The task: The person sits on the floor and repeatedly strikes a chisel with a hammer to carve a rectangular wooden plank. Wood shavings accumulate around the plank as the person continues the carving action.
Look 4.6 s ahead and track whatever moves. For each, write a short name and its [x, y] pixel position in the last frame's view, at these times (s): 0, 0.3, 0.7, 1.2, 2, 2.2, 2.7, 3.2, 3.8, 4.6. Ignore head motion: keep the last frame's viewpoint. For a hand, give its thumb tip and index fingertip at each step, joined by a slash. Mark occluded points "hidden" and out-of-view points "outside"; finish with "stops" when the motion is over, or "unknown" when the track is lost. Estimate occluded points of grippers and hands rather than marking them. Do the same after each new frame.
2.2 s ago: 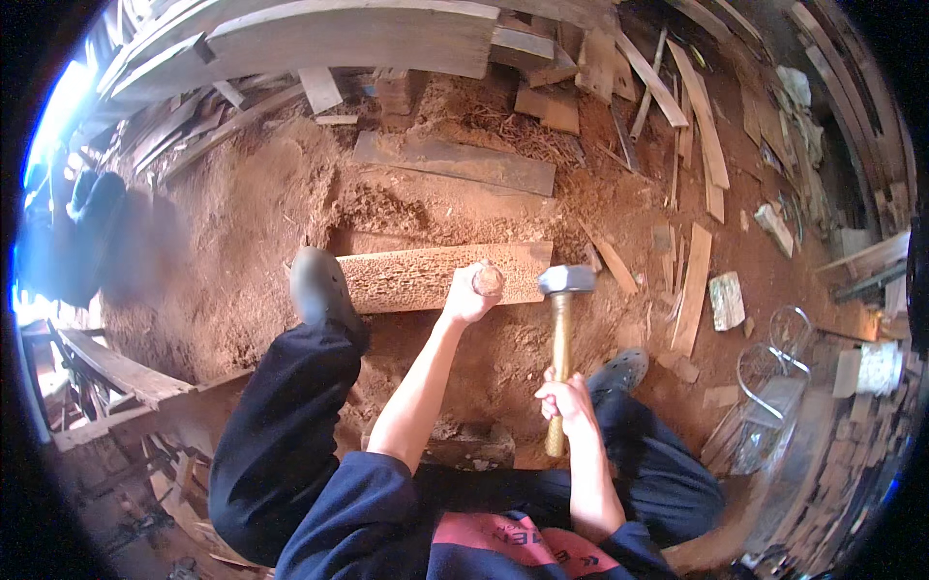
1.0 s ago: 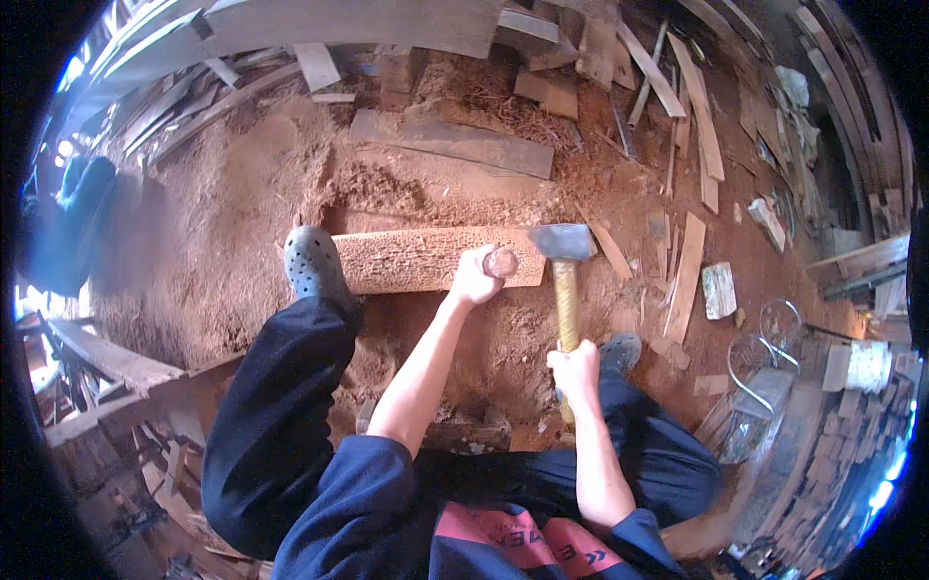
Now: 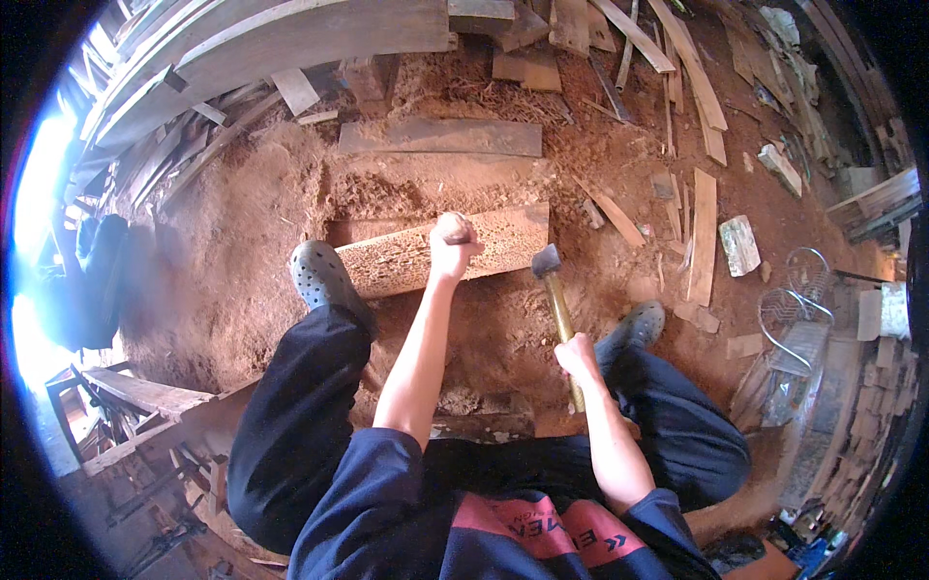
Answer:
hammer with yellow wooden handle: [559, 309] [558, 311] [557, 312] [559, 315] [560, 308] [593, 279] [571, 271] [624, 291] [551, 308] [551, 315]
chisel with wooden handle: [457, 233] [473, 225] [470, 218] [483, 222] [498, 226] [510, 226] [511, 228] [519, 230] [488, 196] [510, 246]
left hand: [482, 245]/[473, 241] [506, 235]/[493, 223] [501, 229]/[489, 223] [514, 233]/[502, 229] [517, 239]/[508, 228] [525, 240]/[517, 226] [526, 236]/[523, 227] [531, 239]/[527, 225] [512, 219]/[502, 208] [532, 246]/[523, 237]
right hand: [559, 348]/[562, 354] [554, 352]/[555, 360] [552, 353]/[553, 361] [554, 354]/[556, 361] [557, 352]/[561, 351] [575, 343]/[584, 333] [574, 327]/[586, 333] [595, 309]/[602, 308] [561, 347]/[568, 344] [555, 352]/[556, 355]

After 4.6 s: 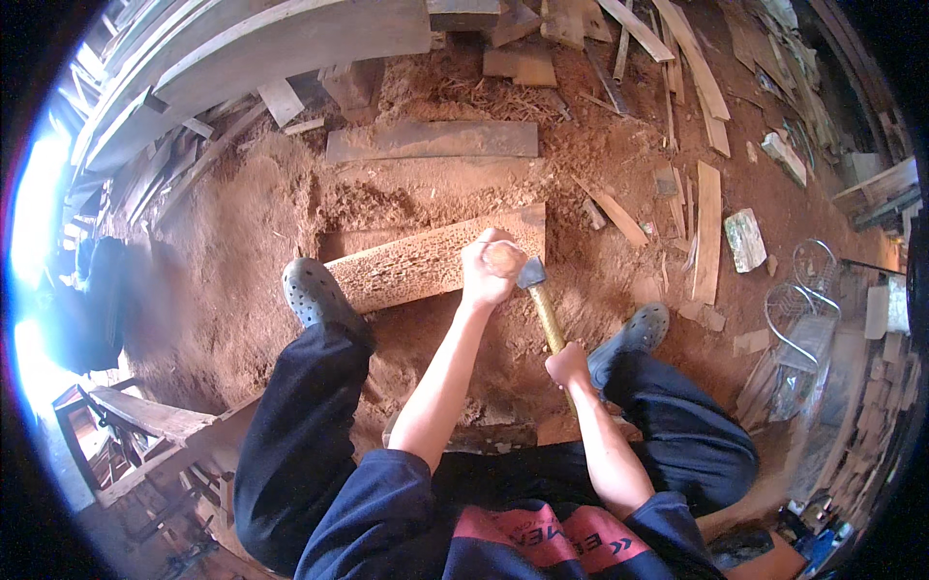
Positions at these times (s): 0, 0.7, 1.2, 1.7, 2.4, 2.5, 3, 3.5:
hammer with yellow wooden handle: [549, 320] [547, 317] [576, 305] [548, 304] [575, 284] [582, 287] [561, 315] [553, 318]
chisel with wooden handle: [499, 258] [443, 257] [483, 251] [486, 256] [495, 256] [489, 254] [499, 261] [504, 274]
left hand: [522, 257]/[512, 248] [473, 264]/[461, 246] [505, 258]/[499, 252] [510, 260]/[509, 245] [508, 259]/[507, 249] [503, 263]/[501, 250] [512, 279]/[511, 266] [523, 282]/[517, 265]
right hand: [554, 359]/[556, 361] [550, 356]/[557, 355] [550, 362]/[562, 355] [556, 359]/[567, 351] [565, 339]/[570, 342] [563, 349]/[568, 352] [557, 353]/[563, 358] [550, 357]/[554, 362]

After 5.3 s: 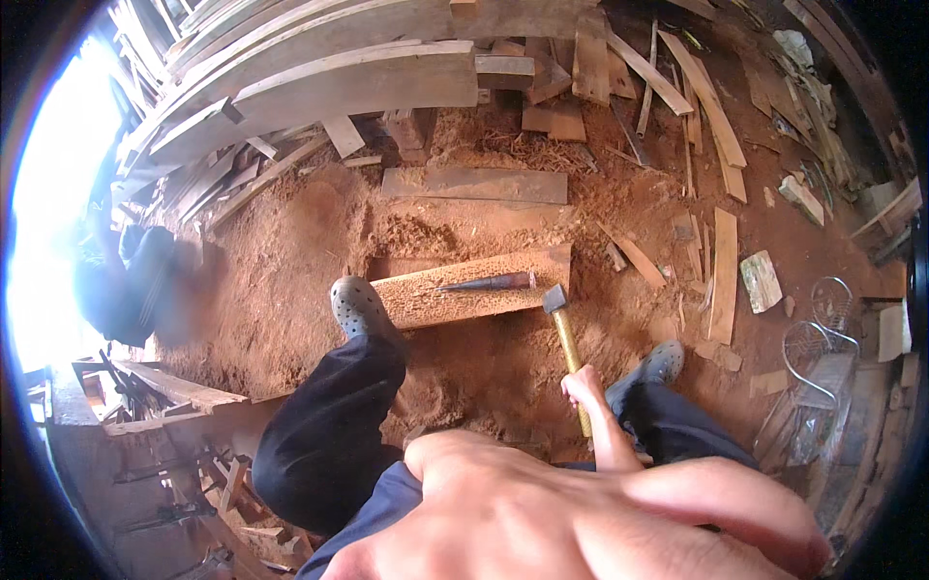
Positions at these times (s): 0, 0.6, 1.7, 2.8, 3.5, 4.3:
hammer with yellow wooden handle: [566, 344] [551, 326] [565, 365] [561, 351] stops
chisel with wooden handle: [491, 283] [491, 283] [475, 282] [491, 257] [483, 259] [501, 263]
left hand: outside [715, 462]/[730, 412] [517, 299]/[519, 272] [512, 272]/[503, 263] [502, 271]/[496, 264] [528, 279]/[512, 272]

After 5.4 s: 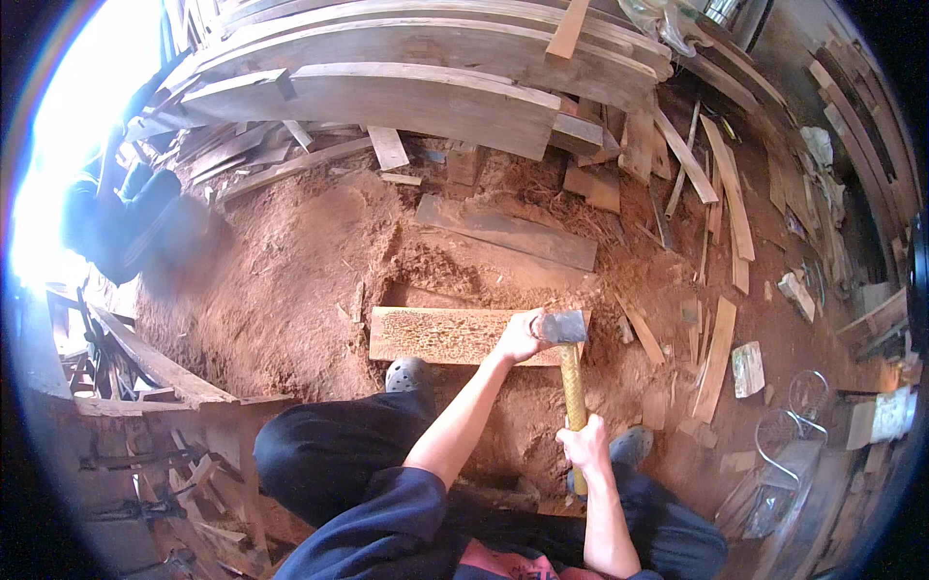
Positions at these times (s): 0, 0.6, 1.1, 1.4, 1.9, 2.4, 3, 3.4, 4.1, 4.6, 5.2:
hammer with yellow wooden handle: [572, 383] [755, 399] [712, 366] [585, 366] [568, 403] [563, 401] [560, 397] [558, 406] [558, 405] [558, 406] [585, 397]
chisel with wooden handle: [534, 328] [540, 326] [547, 330] [543, 327] [544, 323] [539, 316] [535, 315] [536, 289] [578, 339] [540, 309] [555, 322]
left hand: [555, 343]/[545, 330] [546, 343]/[543, 324] [551, 342]/[548, 331] [552, 337]/[553, 325] [550, 339]/[545, 326] [548, 335]/[543, 323] [545, 335]/[539, 322] [549, 310]/[544, 303] [590, 341]/[585, 327] [565, 322]/[555, 313] [569, 338]/[563, 327]
right hand: [560, 433]/[569, 431] [642, 418]/[667, 418] [632, 414]/[646, 416] [584, 409]/[592, 407] [567, 436]/[570, 438] [564, 433]/[566, 436] [559, 432]/[561, 435] [555, 440]/[559, 444] [557, 436]/[558, 442] [552, 441]/[556, 448] [564, 439]/[572, 438]

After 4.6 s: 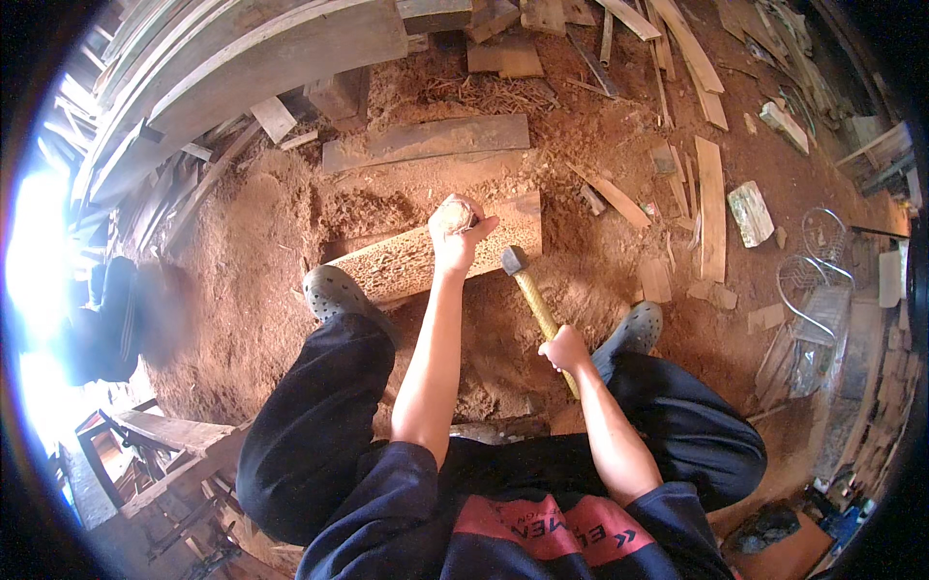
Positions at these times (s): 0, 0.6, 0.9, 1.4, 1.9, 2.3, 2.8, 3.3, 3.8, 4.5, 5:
hammer with yellow wooden handle: [539, 307] [561, 292] [761, 297] [675, 246] [564, 268] [557, 290] [557, 302] [550, 292] [545, 291] [746, 299] [603, 235]
chisel with wooden handle: [459, 217] [488, 223] [517, 234] [509, 235] [513, 231] [434, 212] [551, 240] [453, 215] [461, 217] [497, 229] [505, 227]
left hand: [494, 222]/[478, 216] [512, 235]/[499, 226] [526, 243]/[520, 232] [521, 243]/[516, 231] [524, 237]/[520, 222] [461, 208]/[449, 201] [548, 253]/[551, 234] [487, 222]/[471, 217] [490, 229]/[481, 222] [517, 239]/[502, 229] [515, 237]/[509, 225]
right hand: [544, 348]/[552, 354] [552, 346]/[560, 343] [633, 335]/[659, 337] [608, 325]/[622, 330] [552, 332]/[559, 332] [562, 327]/[565, 329] [554, 330]/[556, 338] [553, 331]/[555, 336] [552, 333]/[553, 340] [627, 334]/[654, 333] [572, 315]/[583, 310]

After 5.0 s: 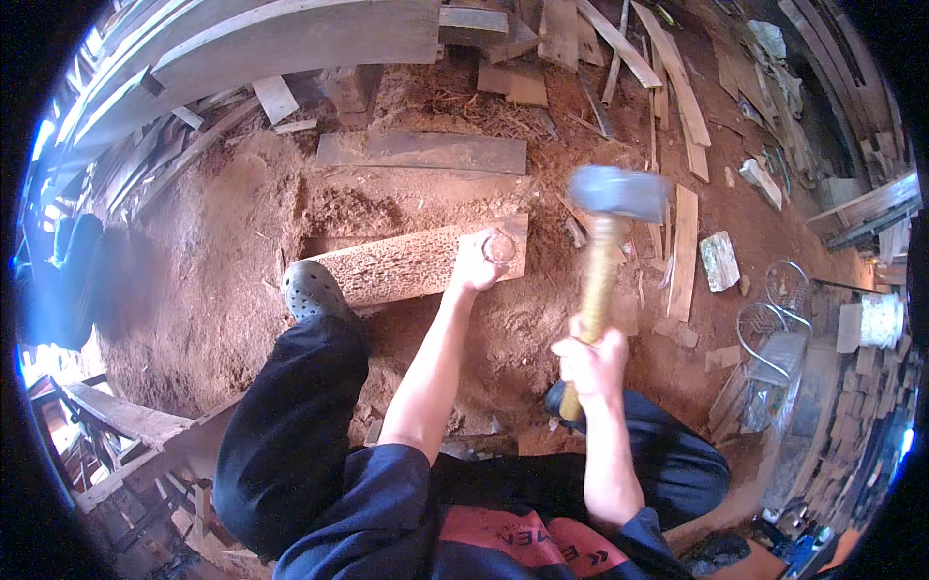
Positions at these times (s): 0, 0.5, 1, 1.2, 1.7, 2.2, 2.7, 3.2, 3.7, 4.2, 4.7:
hammer with yellow wooden handle: [599, 271] [535, 288] [528, 318] [534, 321] [534, 335] [528, 319] [523, 319] [714, 311] [589, 278] [530, 298] [528, 320]
chisel with wooden handle: [498, 249] [496, 250] [433, 229] [450, 230] [556, 294] [446, 245] [463, 250] [475, 250] [491, 259] [485, 265] [438, 246]
left hand: [507, 261]/[502, 248] [508, 261]/[503, 242] [456, 232]/[445, 225] [472, 243]/[466, 237] [553, 312]/[559, 288] [471, 261]/[464, 254] [481, 269]/[477, 256] [489, 268]/[483, 253] [500, 276]/[492, 262] [495, 273]/[491, 258] [455, 252]/[450, 237]
right hand: [562, 342]/[572, 338] [527, 341]/[534, 339] [530, 357]/[534, 357] [530, 358]/[531, 364] [526, 358]/[526, 360] [522, 359]/[525, 364] [518, 361]/[523, 362] [611, 357]/[636, 357] [551, 359]/[566, 352] [531, 348]/[540, 341] [534, 359]/[540, 355]

